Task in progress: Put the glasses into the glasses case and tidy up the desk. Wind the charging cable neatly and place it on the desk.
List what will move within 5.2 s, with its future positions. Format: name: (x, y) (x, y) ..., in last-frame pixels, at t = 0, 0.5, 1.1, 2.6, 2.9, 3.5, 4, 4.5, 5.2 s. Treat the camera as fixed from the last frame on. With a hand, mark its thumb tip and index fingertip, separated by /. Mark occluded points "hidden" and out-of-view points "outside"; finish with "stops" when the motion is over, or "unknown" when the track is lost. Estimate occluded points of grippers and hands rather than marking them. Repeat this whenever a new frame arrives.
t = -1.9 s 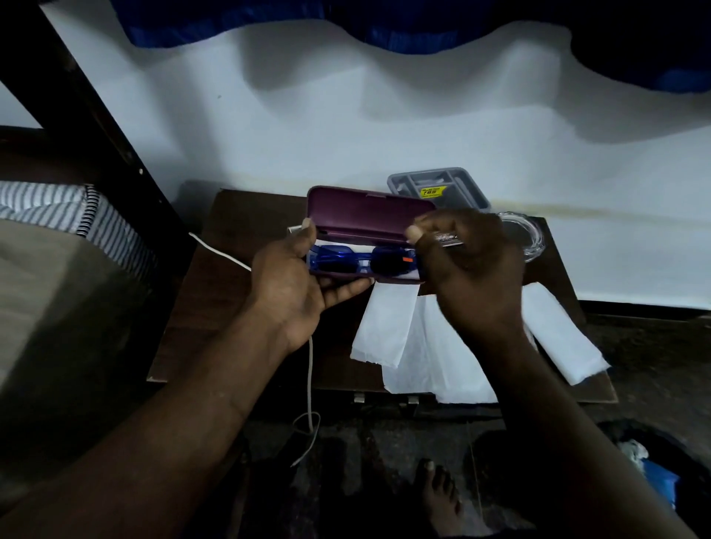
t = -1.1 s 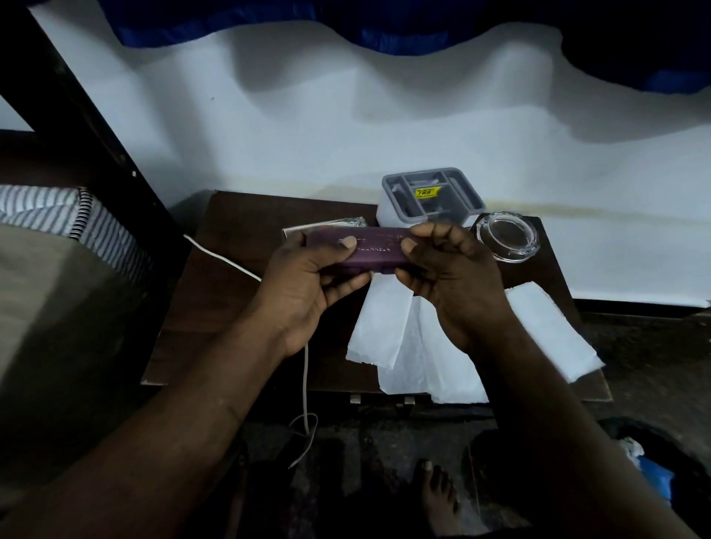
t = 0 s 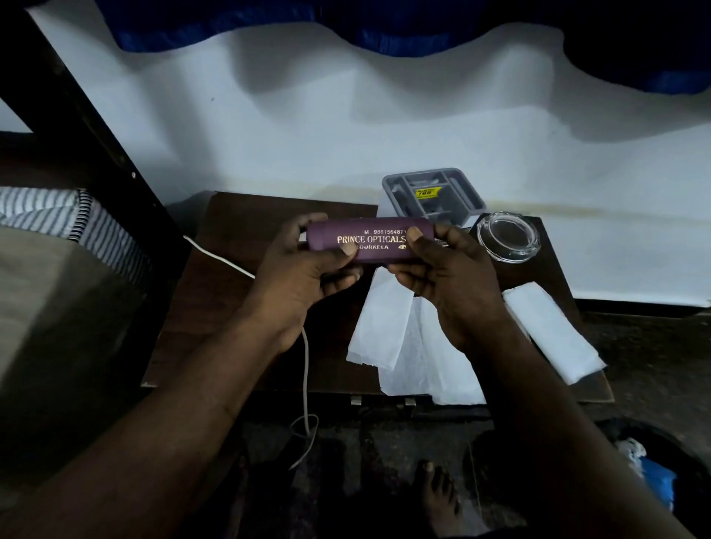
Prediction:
purple glasses case: (370, 240) (364, 232) (302, 200) (321, 207) stops
white charging cable: (306, 362) (306, 362) (306, 362) (306, 362) (306, 362) (279, 364) (248, 372) (270, 358) (277, 362)
left hand: (351, 249)/(334, 221) (340, 265)/(324, 214) (285, 225)/(275, 204) (253, 238)/(264, 202) (265, 265)/(270, 245) (255, 316)/(259, 294) (254, 298)/(256, 280) (247, 300)/(256, 275) (250, 322)/(258, 300)
right hand: (412, 230)/(410, 229) (403, 220)/(406, 220) (366, 247)/(373, 240) (343, 276)/(351, 266) (329, 294)/(337, 279) (273, 359)/(272, 333) (271, 332)/(264, 327) (249, 279)/(268, 307) (238, 268)/(253, 300)

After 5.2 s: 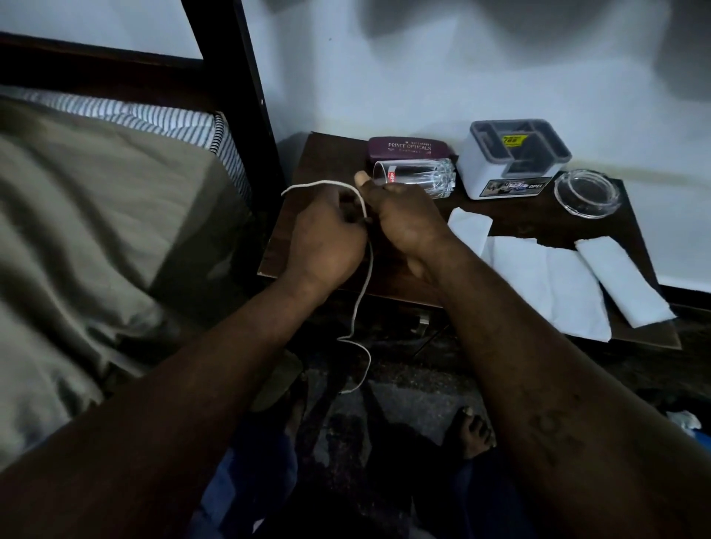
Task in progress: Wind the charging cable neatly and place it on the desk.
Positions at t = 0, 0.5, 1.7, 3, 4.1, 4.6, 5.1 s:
white charging cable: (369, 267) (372, 274) (323, 266) (408, 228) (417, 184) (429, 197) (430, 187)
left hand: (361, 219)/(366, 205) (335, 184)/(347, 193) (363, 150)/(374, 172) (446, 197)/(439, 226) (428, 177)/(451, 154) (456, 149)/(454, 168) (442, 151)/(448, 165)
right hand: (356, 174)/(357, 210) (353, 205)/(358, 213) (395, 178)/(390, 182) (468, 134)/(469, 112) (443, 167)/(427, 193) (462, 149)/(463, 181) (481, 140)/(477, 156)

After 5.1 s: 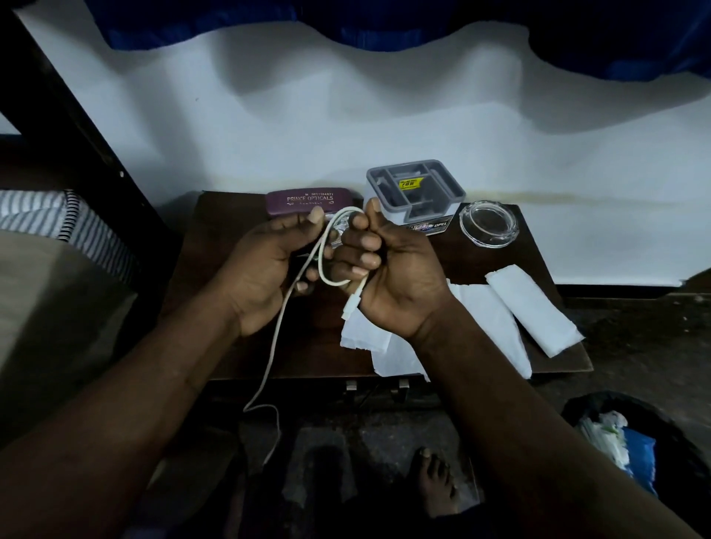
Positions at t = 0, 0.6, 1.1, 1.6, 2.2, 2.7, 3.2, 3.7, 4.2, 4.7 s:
white charging cable: (328, 250) (320, 256) (329, 257) (365, 241) (313, 258) (302, 268) (326, 241) (340, 234) (365, 237) (336, 244)
left hand: (325, 220)/(336, 231) (321, 231)/(324, 229) (324, 238)/(344, 242) (356, 288)/(354, 313) (304, 252)/(307, 238) (305, 223)/(314, 237) (318, 221)/(333, 235) (320, 222)/(333, 232) (342, 273)/(340, 297) (334, 274)/(335, 270)
right hand: (363, 204)/(357, 228) (353, 212)/(343, 227) (350, 215)/(340, 204) (374, 208)/(373, 196) (318, 237)/(306, 264) (322, 229)/(311, 249) (360, 207)/(343, 216) (372, 200)/(365, 204) (392, 191)/(371, 191) (343, 233)/(329, 248)

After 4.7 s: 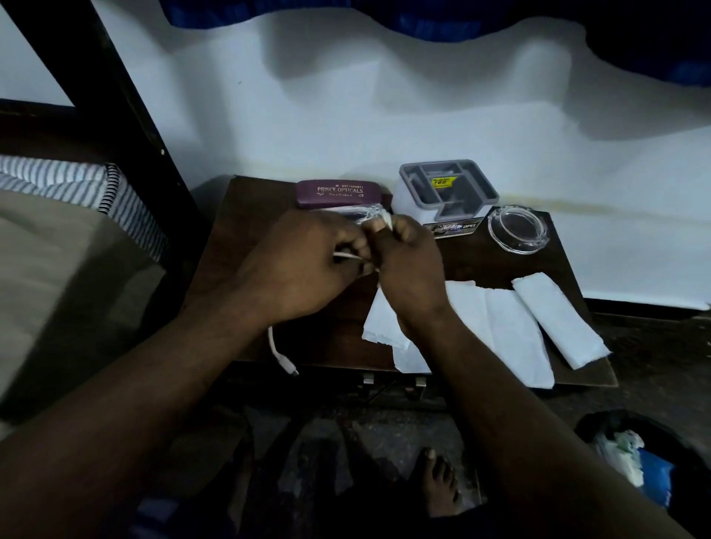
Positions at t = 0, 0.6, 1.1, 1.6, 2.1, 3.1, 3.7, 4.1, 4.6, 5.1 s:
white charging cable: (370, 236) (337, 243) (385, 219) (380, 220) (394, 215) (351, 211) (340, 201) (341, 202) (362, 210) (372, 216)
left hand: (367, 265)/(369, 261) (326, 206)/(335, 216) (350, 219)/(358, 229) (356, 216)/(361, 228) (357, 235)/(367, 237) (332, 214)/(337, 220) (324, 203)/(325, 213) (335, 216)/(335, 221) (350, 221)/(358, 226) (358, 225)/(362, 228)
right hand: (376, 226)/(361, 239) (364, 204)/(348, 230) (418, 200)/(408, 207) (411, 208)/(398, 214) (422, 215)/(402, 205) (374, 220)/(355, 225) (350, 241)/(367, 243) (326, 265)/(320, 239) (377, 204)/(385, 211) (378, 218)/(400, 202)

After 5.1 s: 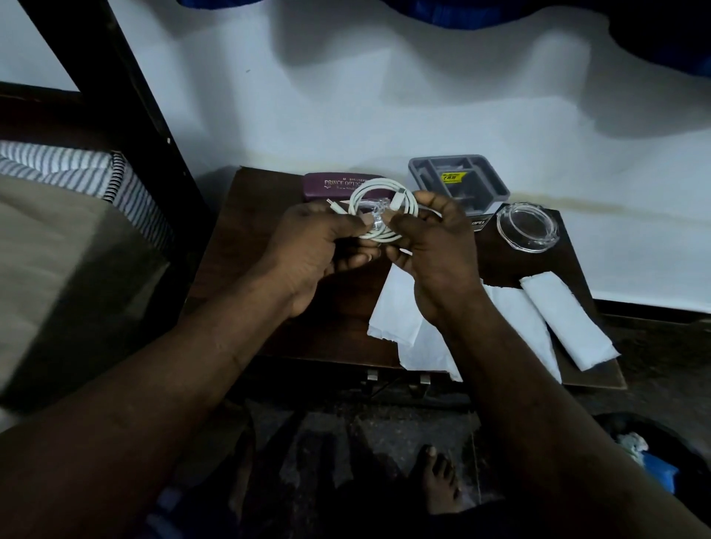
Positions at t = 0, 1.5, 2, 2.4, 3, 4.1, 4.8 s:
white charging cable: (381, 210) (366, 212) (376, 211) (364, 205) (366, 200) (275, 193) (253, 193)
left hand: (367, 220)/(371, 223) (357, 213)/(360, 207) (370, 227)/(366, 210) (366, 213)/(358, 208) (349, 213)/(351, 206) (268, 183)/(269, 182) (245, 165)/(243, 172)
right hand: (387, 213)/(410, 197) (381, 214)/(384, 216) (387, 214)/(392, 219) (373, 227)/(374, 212) (376, 238)/(371, 212) (341, 222)/(353, 216) (344, 226)/(348, 224)

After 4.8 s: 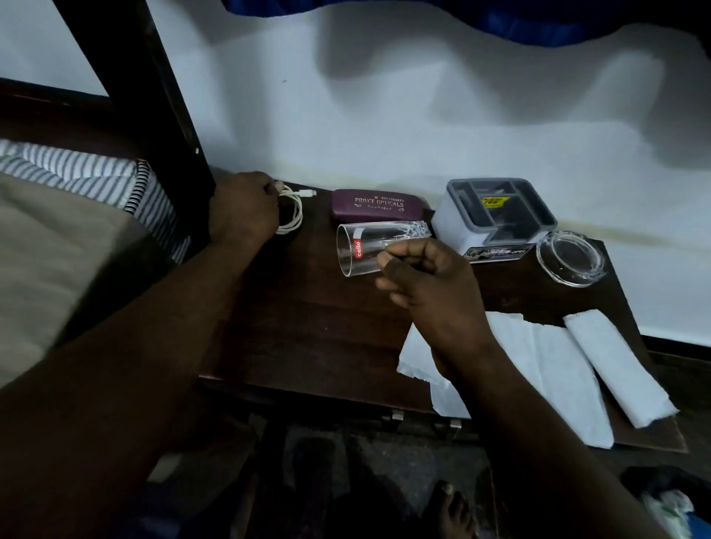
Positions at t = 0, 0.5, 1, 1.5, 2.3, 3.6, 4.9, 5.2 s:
white charging cable: (280, 208) (278, 208) (302, 207) (304, 207) (309, 200) (302, 205) (363, 228) (350, 218)
left hand: (273, 179)/(270, 186) (269, 185)/(272, 179) (287, 198)/(291, 200) (305, 229)/(296, 214) (295, 221)/(299, 208) (276, 192)/(282, 182) (326, 193)/(339, 186) (311, 182)/(331, 186)
right hand: (382, 254)/(386, 252) (381, 256)/(383, 255) (376, 256)/(380, 258) (358, 259)/(360, 259) (356, 261)/(358, 263) (359, 246)/(383, 205) (368, 244)/(393, 211) (380, 243)/(391, 226)

